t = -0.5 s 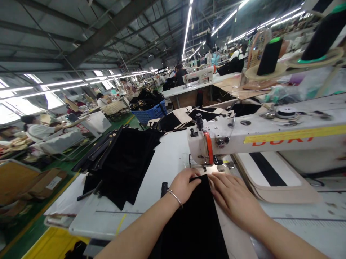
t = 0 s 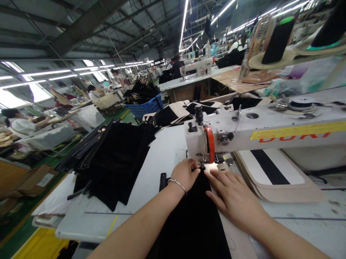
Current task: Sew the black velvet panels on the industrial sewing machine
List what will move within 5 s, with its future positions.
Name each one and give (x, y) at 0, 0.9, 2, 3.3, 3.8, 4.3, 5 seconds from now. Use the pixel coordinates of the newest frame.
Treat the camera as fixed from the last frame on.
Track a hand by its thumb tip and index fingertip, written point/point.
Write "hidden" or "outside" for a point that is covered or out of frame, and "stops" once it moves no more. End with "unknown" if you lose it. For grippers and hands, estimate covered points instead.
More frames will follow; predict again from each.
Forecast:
black velvet panel with zipper: (192, 219) (193, 220) (195, 228) (187, 218) (186, 212) (184, 192) (185, 185)
beige bag panel: (231, 223) (231, 223) (232, 232) (231, 223) (228, 216) (224, 200) (221, 194)
left hand: (199, 170)/(198, 170) (202, 184)/(207, 177) (172, 256)/(175, 239) (211, 225)/(220, 208) (208, 216)/(218, 202) (206, 196)/(213, 186) (210, 232)/(218, 231)
right hand: (210, 193)/(207, 175) (211, 193)/(207, 175) outside/(229, 246) unknown

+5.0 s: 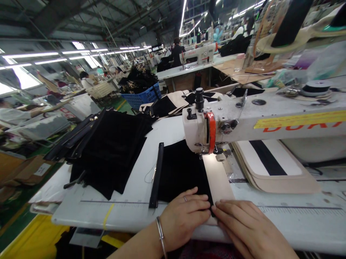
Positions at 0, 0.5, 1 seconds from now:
black velvet panel with zipper: (181, 175) (178, 158) (175, 146)
beige bag panel: (217, 183) (214, 168) (210, 159)
left hand: (204, 219)/(213, 218) (202, 193)/(208, 191) (199, 174)/(204, 173)
right hand: (228, 228)/(213, 209) (218, 197)/(207, 184) (211, 180)/(204, 169)

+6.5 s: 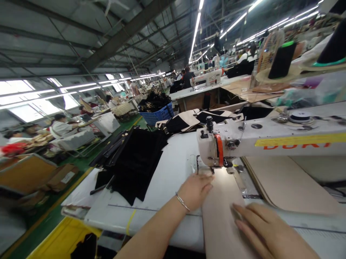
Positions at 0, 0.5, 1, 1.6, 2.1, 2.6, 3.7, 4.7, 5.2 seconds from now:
black velvet panel with zipper: (138, 162) (141, 153) (141, 156) (194, 216) (203, 218) (204, 216) (199, 213) (196, 196) (195, 177)
beige bag panel: (224, 214) (221, 210) (223, 212) (233, 224) (241, 227) (244, 229) (236, 220) (232, 203) (228, 189)
left hand: (207, 185)/(212, 176) (151, 168)/(152, 161) (150, 165)/(156, 159) (200, 178)/(200, 172) (208, 174)/(209, 175) (212, 184)/(215, 180) outside (227, 252)/(231, 232) (219, 218)/(225, 216)
right hand: (234, 220)/(226, 203) (223, 203)/(217, 185) (222, 199)/(215, 183) (222, 194)/(216, 180) (219, 195)/(215, 178) (220, 197)/(216, 180) unknown

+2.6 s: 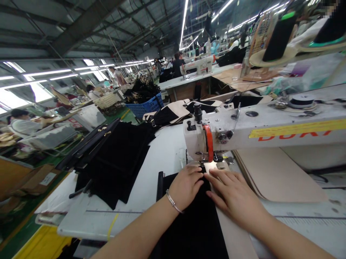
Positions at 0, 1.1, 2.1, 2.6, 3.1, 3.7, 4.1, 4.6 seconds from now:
black velvet panel with zipper: (192, 219) (186, 215) (184, 196) (182, 175) (179, 158) (177, 145) stops
beige bag panel: (234, 224) (226, 215) (222, 199) (218, 184) (214, 171) (208, 164) stops
left hand: (202, 179)/(205, 175) outside (216, 254)/(221, 230) (208, 216)/(214, 213) (202, 189)/(207, 186) (200, 169)/(205, 169) stops

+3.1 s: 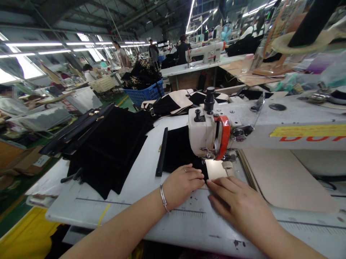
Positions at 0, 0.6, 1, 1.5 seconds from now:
black velvet panel with zipper: (180, 153) (178, 139) stops
beige bag panel: (215, 168) (209, 160) stops
left hand: (200, 186)/(206, 184) (200, 165)/(205, 165) stops
right hand: (215, 196)/(208, 184) (210, 180)/(206, 165) (210, 179)/(206, 166) (210, 179)/(206, 168)

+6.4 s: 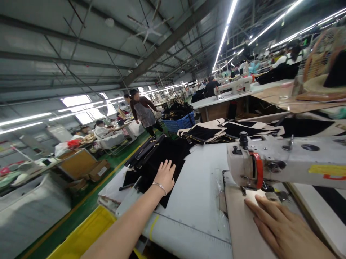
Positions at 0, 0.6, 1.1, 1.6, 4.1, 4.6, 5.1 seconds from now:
black velvet panel with zipper: (165, 163) (219, 226) (214, 235) (234, 246) (233, 231) (231, 212) (228, 203)
beige bag panel: (251, 229) (267, 242) (266, 253) outside (282, 253) (276, 236) (273, 228)
left hand: (174, 177)/(176, 165) (224, 198)/(221, 193) (217, 191)/(214, 188) (235, 198)/(237, 198) (254, 241)/(262, 222) (257, 251)/(262, 233) outside
right hand: (259, 227)/(248, 204) (256, 222)/(248, 201) stops

